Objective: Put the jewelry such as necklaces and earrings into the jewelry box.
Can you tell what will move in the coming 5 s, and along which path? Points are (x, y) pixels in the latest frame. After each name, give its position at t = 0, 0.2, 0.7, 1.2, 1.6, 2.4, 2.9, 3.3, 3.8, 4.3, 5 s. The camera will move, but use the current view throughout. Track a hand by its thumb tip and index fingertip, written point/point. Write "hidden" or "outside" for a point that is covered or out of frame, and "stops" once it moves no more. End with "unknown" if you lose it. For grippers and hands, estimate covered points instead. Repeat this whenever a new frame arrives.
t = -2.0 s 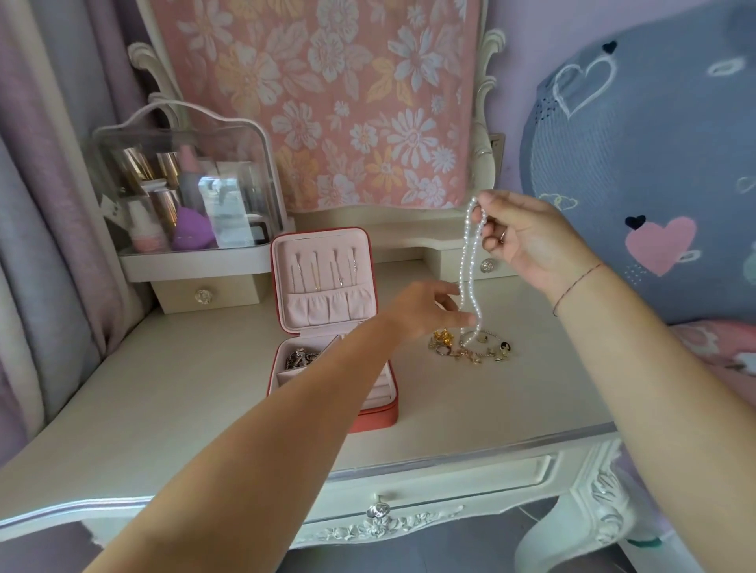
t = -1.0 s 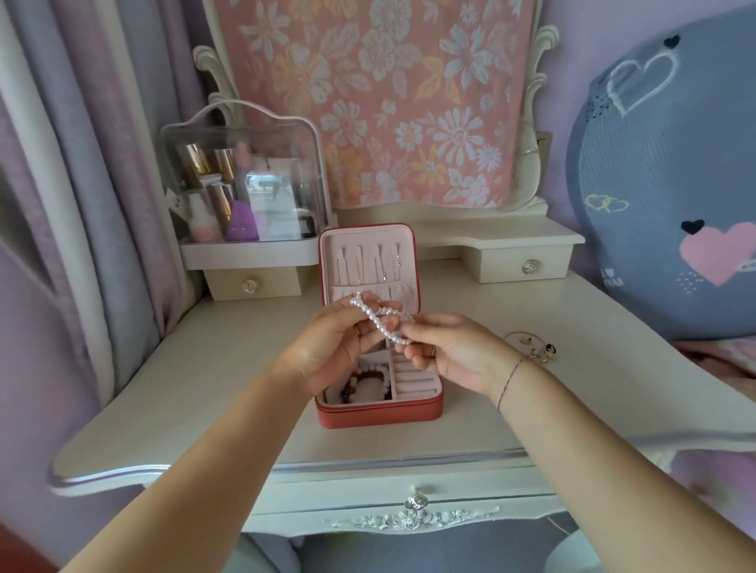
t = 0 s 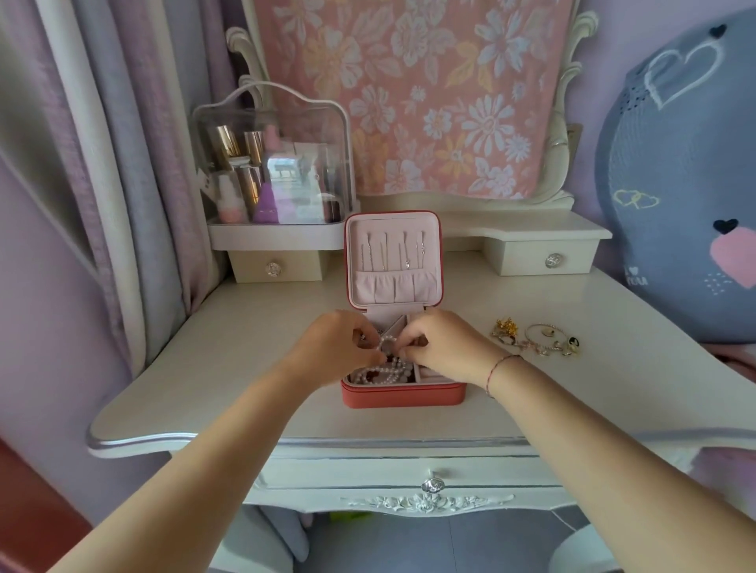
thin metal bangle: (546, 338) (546, 338) (546, 338) (546, 338) (542, 337) (403, 333) (386, 364) (381, 370) (389, 366) stops
yellow-gold earring: (502, 325) (502, 325) (502, 325) (502, 325) (502, 325) (502, 325) (502, 325) (502, 325) (502, 325) (502, 325) (465, 341)
left hand: (385, 353)/(378, 343) (387, 344)/(394, 327) (359, 303)/(362, 296) (352, 307)/(362, 300) stops
right hand: (396, 346)/(387, 350) (401, 336)/(385, 329) (518, 309)/(509, 303) (549, 330)/(552, 327) (550, 326)/(555, 336) (410, 308)/(414, 319) (402, 341)/(405, 359) (389, 348)/(367, 350) (494, 315)/(486, 309) (503, 317)/(498, 320) (469, 339)/(476, 341)

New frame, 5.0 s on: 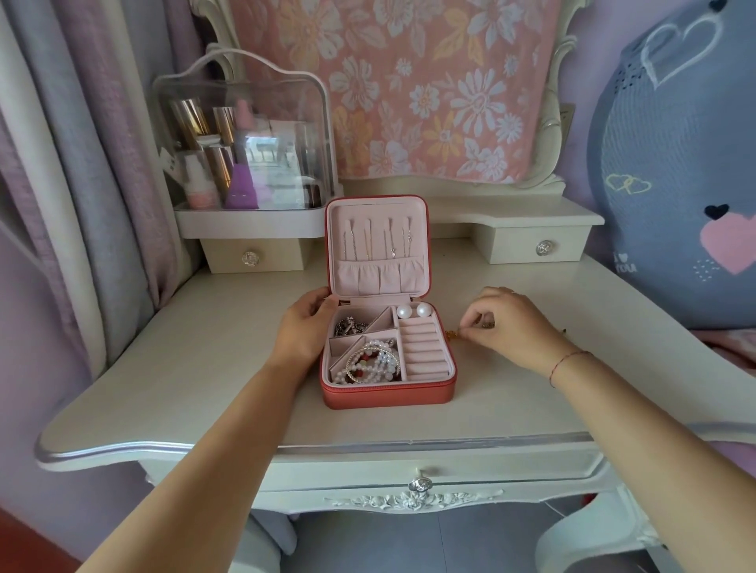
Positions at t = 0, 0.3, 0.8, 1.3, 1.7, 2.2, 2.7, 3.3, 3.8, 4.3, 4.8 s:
yellow-gold earring: (454, 333) (449, 327) (431, 307) (405, 315) (403, 322) stops
yellow-gold earring: (501, 320) (501, 320) (501, 320) (501, 320) (501, 320) (500, 319) (499, 318) (460, 297) (418, 313) (417, 316) (419, 321)
right hand: (458, 331)/(465, 333) (447, 330)/(441, 327) (428, 313)/(430, 307) (411, 316)/(405, 310) (406, 314)/(406, 316) (436, 302)/(429, 298) (500, 323)/(493, 313) (460, 304)/(461, 295) (420, 316)/(417, 307) (423, 314)/(418, 309) (426, 316)/(424, 318)

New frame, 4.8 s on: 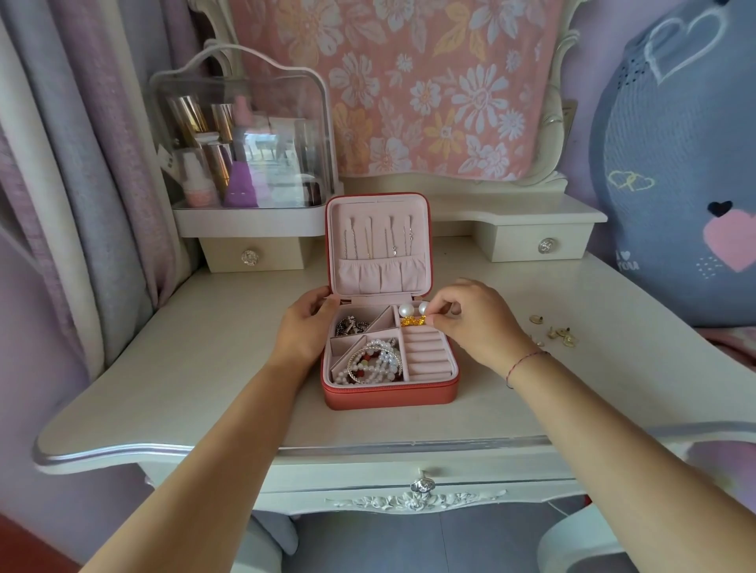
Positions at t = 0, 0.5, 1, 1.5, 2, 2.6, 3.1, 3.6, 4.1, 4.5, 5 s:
small pale gold earring: (488, 322) (488, 322) (488, 322) (477, 320) (417, 318) (402, 325) (404, 326) stops
right hand: (428, 315)/(427, 316) (445, 308)/(443, 305) (486, 316)/(482, 312) (479, 316)/(475, 323) (423, 328)/(415, 313) (406, 323)/(398, 321) (410, 326)/(403, 322) (417, 322)/(409, 322) (422, 323)/(404, 328) (501, 298)/(488, 295) (487, 313)/(489, 317)

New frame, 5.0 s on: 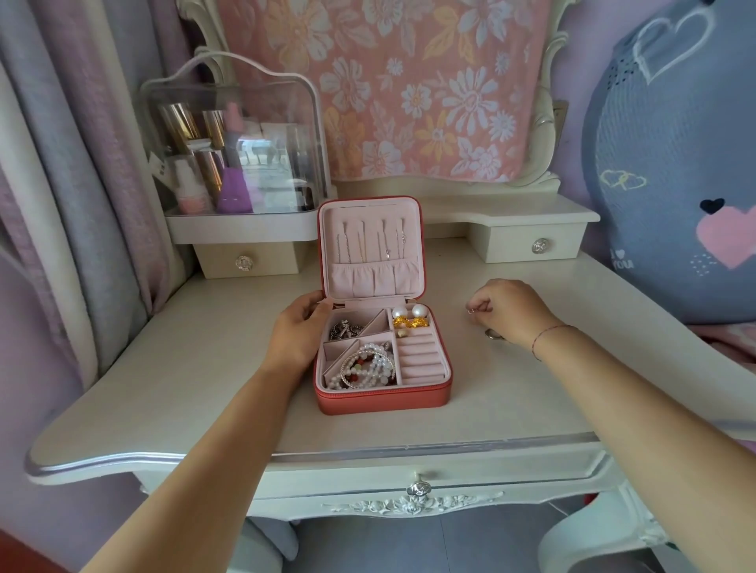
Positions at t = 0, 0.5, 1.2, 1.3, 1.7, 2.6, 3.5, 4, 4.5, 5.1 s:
small cross-shaped gold earring: (470, 312) (403, 326) (403, 342) stops
silver ring: (493, 333) (493, 333) (493, 333) (493, 333) (493, 333) (478, 333) (468, 333) (457, 326) (417, 353) (408, 366)
right hand: (481, 315)/(483, 318) (409, 328)/(401, 326) (404, 334)/(399, 340) (409, 327)/(399, 330) (515, 300)/(505, 301) (471, 320)/(487, 326) (461, 325)/(470, 323) (456, 326)/(453, 314) (415, 350)/(408, 344) (411, 363)/(422, 369)

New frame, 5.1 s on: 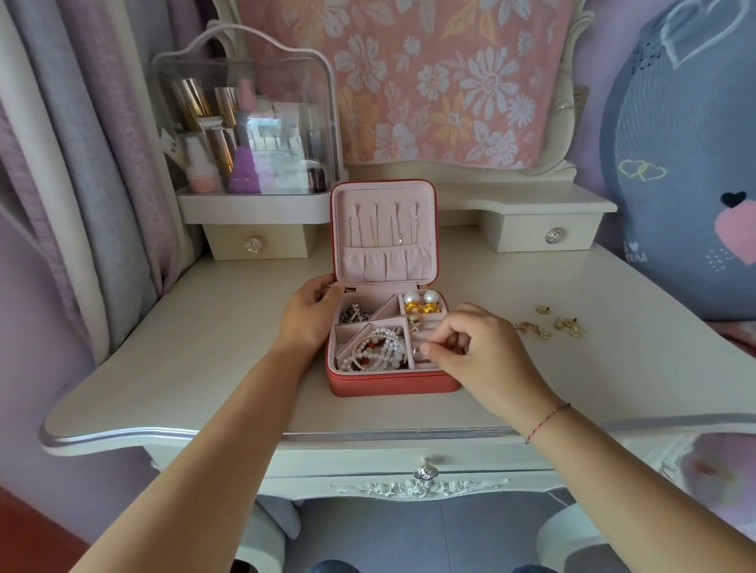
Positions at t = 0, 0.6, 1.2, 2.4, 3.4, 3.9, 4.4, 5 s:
gold ring with black face: (542, 310) (542, 310) (542, 310) (542, 310) (542, 302) (430, 327) (418, 330) (419, 331)
right hand: (423, 348)/(435, 354) (409, 351)/(402, 338) (411, 359)/(412, 355) (568, 289)/(556, 287) (536, 303)/(541, 304) (429, 331)/(425, 327) (422, 333)/(416, 325) (420, 322)/(419, 324)

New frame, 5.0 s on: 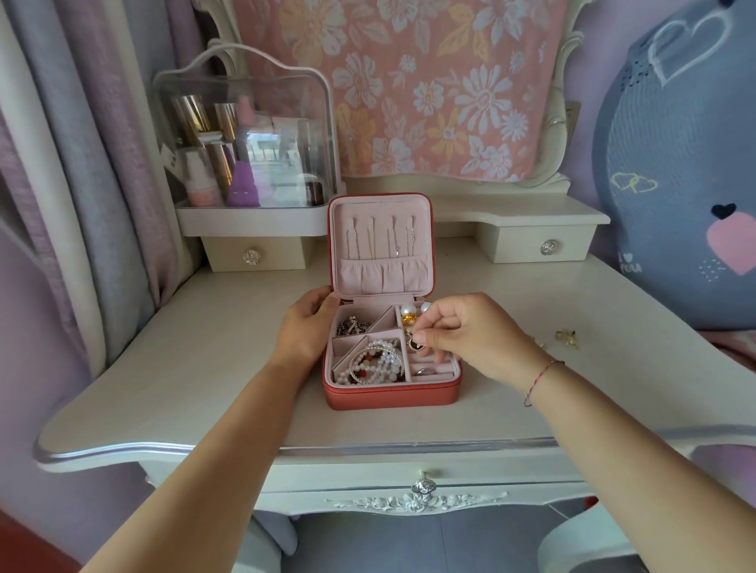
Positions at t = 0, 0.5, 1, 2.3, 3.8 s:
small rose-gold ring: (521, 337) (521, 337) (521, 337) (505, 314) (443, 370)
right hand: (416, 335)/(416, 336) (413, 339)/(409, 343) (426, 337)/(419, 336) (508, 312)/(502, 312) (451, 364)/(438, 364)

